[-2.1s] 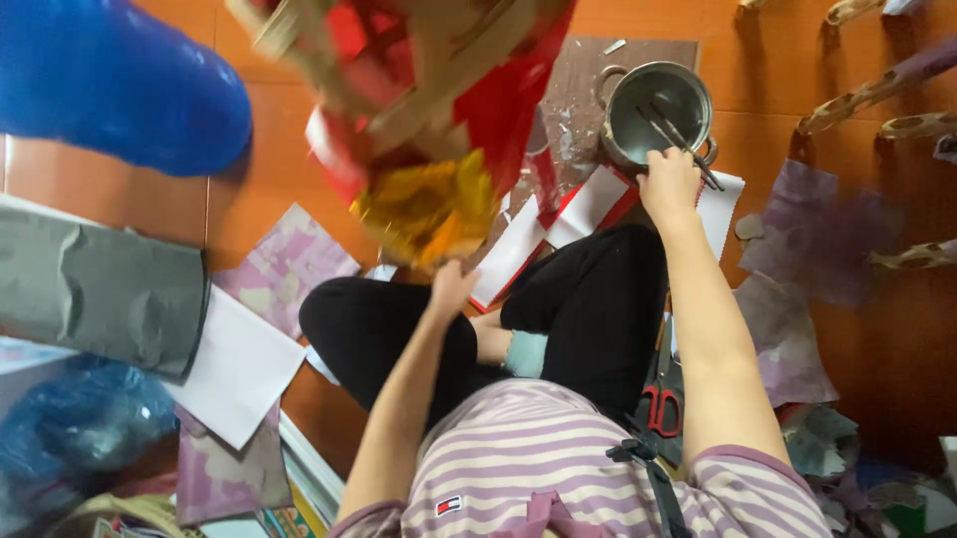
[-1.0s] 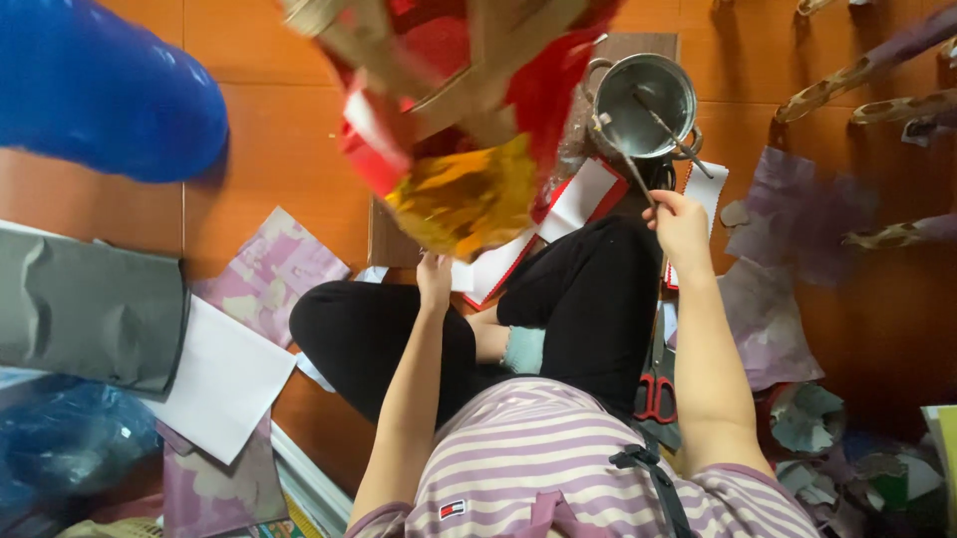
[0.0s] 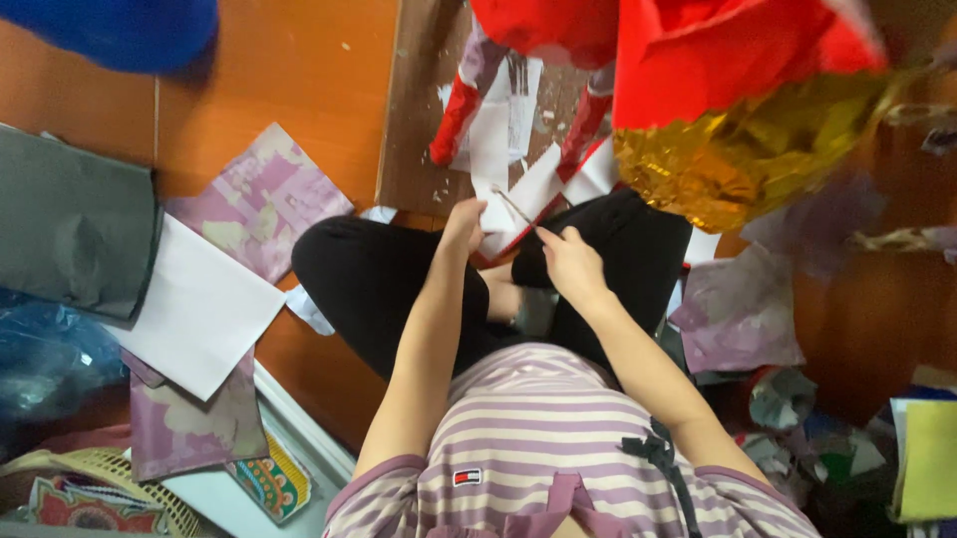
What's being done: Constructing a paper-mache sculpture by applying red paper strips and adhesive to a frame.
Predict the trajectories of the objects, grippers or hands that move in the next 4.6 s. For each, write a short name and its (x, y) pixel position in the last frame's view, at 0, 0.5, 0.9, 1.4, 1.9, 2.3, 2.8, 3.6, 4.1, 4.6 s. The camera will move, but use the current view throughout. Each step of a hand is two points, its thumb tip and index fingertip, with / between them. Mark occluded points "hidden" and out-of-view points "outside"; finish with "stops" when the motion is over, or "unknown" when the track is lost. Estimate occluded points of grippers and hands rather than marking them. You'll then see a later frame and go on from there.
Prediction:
thin glue stick applicator: (517, 212) (533, 260) (513, 143) (515, 146) (523, 131) (524, 118) (673, 110) (665, 96) stops
red paper strip with white back: (489, 157) (494, 158) (500, 167) (500, 164) (501, 160) (499, 160) (503, 189) (498, 208) (820, 144) hidden
left hand: (495, 197)/(494, 190) (488, 190)/(493, 188) (492, 195)/(495, 193) (494, 191)/(494, 191) (497, 190)/(496, 189) (496, 197)/(495, 192) (501, 189)/(505, 191) (493, 214)/(486, 194) (193, 177)/(199, 163) unknown
right hand: (543, 246)/(539, 231) (560, 288)/(548, 273) (540, 179)/(531, 169) (542, 182)/(536, 174) (545, 184)/(541, 160) (552, 176)/(545, 151) (678, 162)/(679, 143) (549, 221)/(537, 227) outside unknown

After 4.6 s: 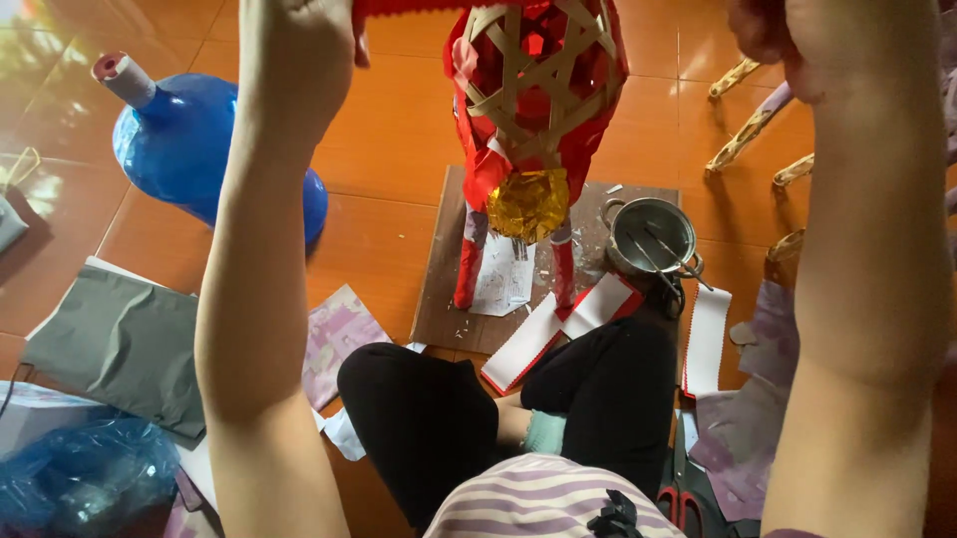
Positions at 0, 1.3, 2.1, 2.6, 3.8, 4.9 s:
thin glue stick applicator: (640, 248) (640, 248) (638, 255) (638, 258) (656, 325) (502, 303)
red paper strip with white back: (546, 4) (521, 16) hidden hidden hidden hidden
red paper strip with white back: (522, 344) (522, 344) (522, 344) (524, 365) (529, 356) (502, 329)
left hand: outside/(352, 43) (449, 75)/(452, 27) (452, 132)/(481, 130) (508, 352)/(492, 344) (513, 351)/(515, 350) (508, 347)/(497, 346)
right hand: outside (612, 82)/(589, 28) (596, 147)/(583, 133) (651, 287)/(654, 280) (658, 331)/(650, 317) (525, 322)/(518, 315)

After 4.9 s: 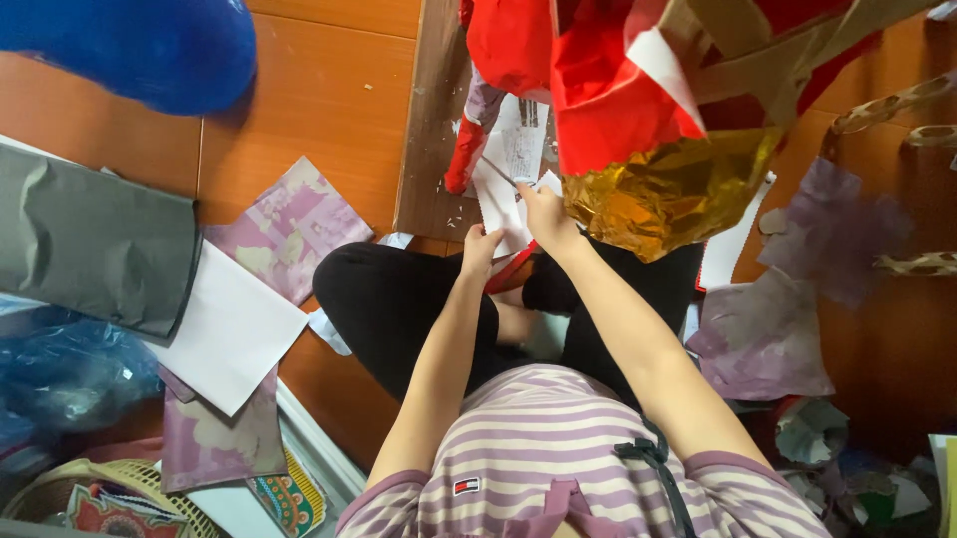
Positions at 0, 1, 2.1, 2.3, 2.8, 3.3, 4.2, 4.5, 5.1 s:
thin glue stick applicator: (502, 175) (529, 199) (673, 145) (703, 134) (697, 115) stops
red paper strip with white back: (499, 202) (500, 201) (492, 185) (508, 199) (528, 211) (578, 197) outside outside outside
left hand: (504, 219)/(490, 216) (496, 222)/(492, 226) (496, 211)/(508, 207) (506, 213)/(518, 210) (512, 217)/(532, 219) (491, 223)/(483, 212) unknown
right hand: (528, 196)/(520, 187) (572, 249)/(564, 233) (657, 259)/(653, 231) (713, 180)/(705, 164) (551, 242)/(539, 227) (705, 239)/(701, 232) unknown

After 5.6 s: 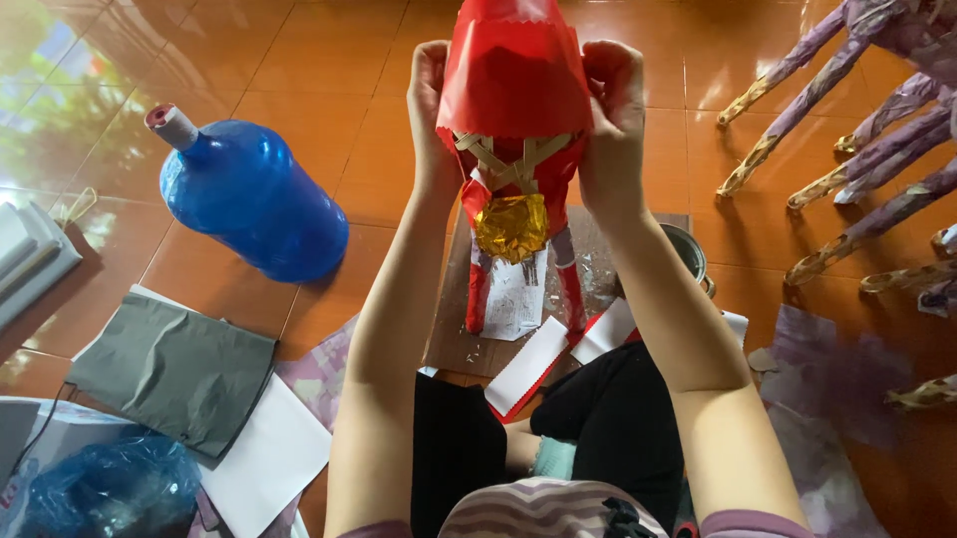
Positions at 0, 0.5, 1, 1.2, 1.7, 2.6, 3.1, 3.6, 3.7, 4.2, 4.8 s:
thin glue stick applicator: (658, 272) (658, 272) (665, 272) (669, 271) (676, 271) (658, 394) (498, 335) (539, 409) (533, 414) (507, 335) hidden
red paper strip with white back: (516, 81) (520, 78) (496, 86) (486, 89) (459, 98) stops
red paper strip with white back: (526, 366) (526, 366) (526, 366) (526, 366) (552, 368) (514, 356) (505, 360) (506, 354) (503, 353) (509, 357) (507, 360)
left hand: (458, 63)/(456, 56) (465, 130)/(482, 122) (446, 166)/(457, 150) (459, 299)/(451, 298) (534, 383)/(535, 373) (520, 375)/(512, 375) (513, 385)/(506, 376) (501, 371)/(510, 376) (499, 368)/(509, 373) (506, 374)/(510, 377) (507, 372)/(507, 376)
right hand: (573, 95)/(586, 59) (602, 129)/(600, 95) (633, 156)/(627, 138) (647, 274)/(651, 274) (687, 307)/(688, 309) (662, 379)/(661, 370) (527, 357)/(518, 350) (569, 442)/(558, 429) (560, 448)/(551, 436) (532, 365)/(520, 352) (522, 338)/(524, 335)

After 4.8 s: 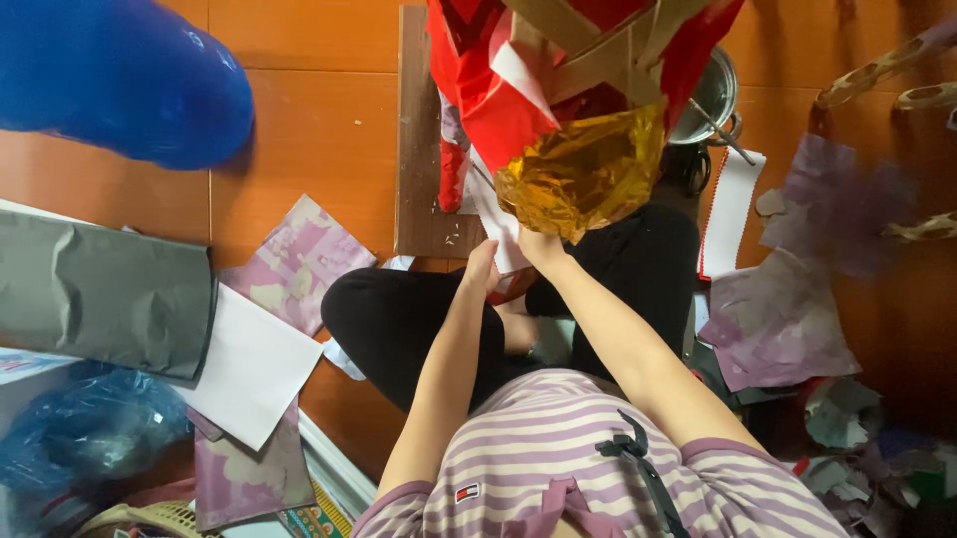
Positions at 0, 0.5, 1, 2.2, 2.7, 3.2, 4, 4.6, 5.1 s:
red paper strip with white back: (498, 221) (497, 236) (507, 243) (583, 288) (538, 17) outside outside outside (515, 34)
left hand: (501, 237)/(499, 238) (500, 235)/(499, 234) (501, 232)/(508, 230) (359, 282)/(381, 270) outside outside outside outside outside
right hand: (522, 203)/(522, 197) (507, 206)/(512, 206) (615, 248)/(613, 227) (757, 233)/(742, 202) outside outside outside outside outside

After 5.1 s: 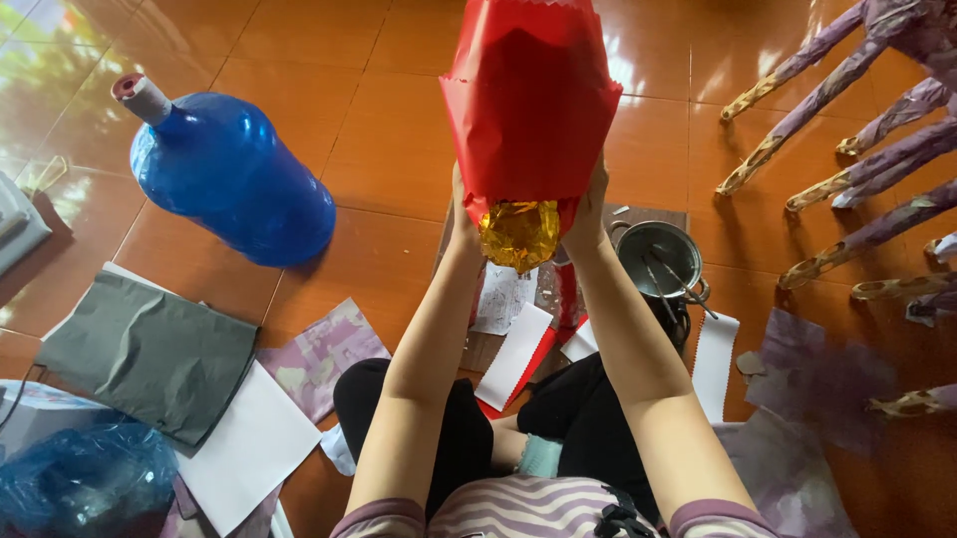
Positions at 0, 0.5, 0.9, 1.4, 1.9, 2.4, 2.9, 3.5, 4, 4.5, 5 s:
thin glue stick applicator: (648, 269) (648, 269) (654, 272) (659, 274) (671, 325) (534, 337) (518, 356) (554, 395) (512, 317) (546, 342) (646, 291)
red paper strip with white back: (513, 356) (513, 356) (513, 356) (516, 352) (505, 342) (505, 332) (506, 339) (494, 332) (500, 340) (499, 329) (497, 323)
left hand: (455, 104)/(415, 47) (449, 169)/(415, 143) (478, 358)/(468, 348) (508, 374)/(489, 358) (491, 352)/(493, 352) (508, 348)/(495, 347) (512, 347)/(511, 348) (502, 345)/(506, 344) (501, 352)/(505, 352) (502, 328)/(509, 324) (495, 316)/(506, 309)
right hand: (586, 140)/(597, 84) (586, 191)/(587, 147) (638, 306)/(644, 289) (672, 295)/(656, 290) (665, 316)/(659, 306) (562, 362)/(552, 349) (536, 381)/(531, 369) (579, 420)/(569, 411) (528, 339)/(521, 322) (571, 376)/(561, 358) (658, 333)/(654, 316)

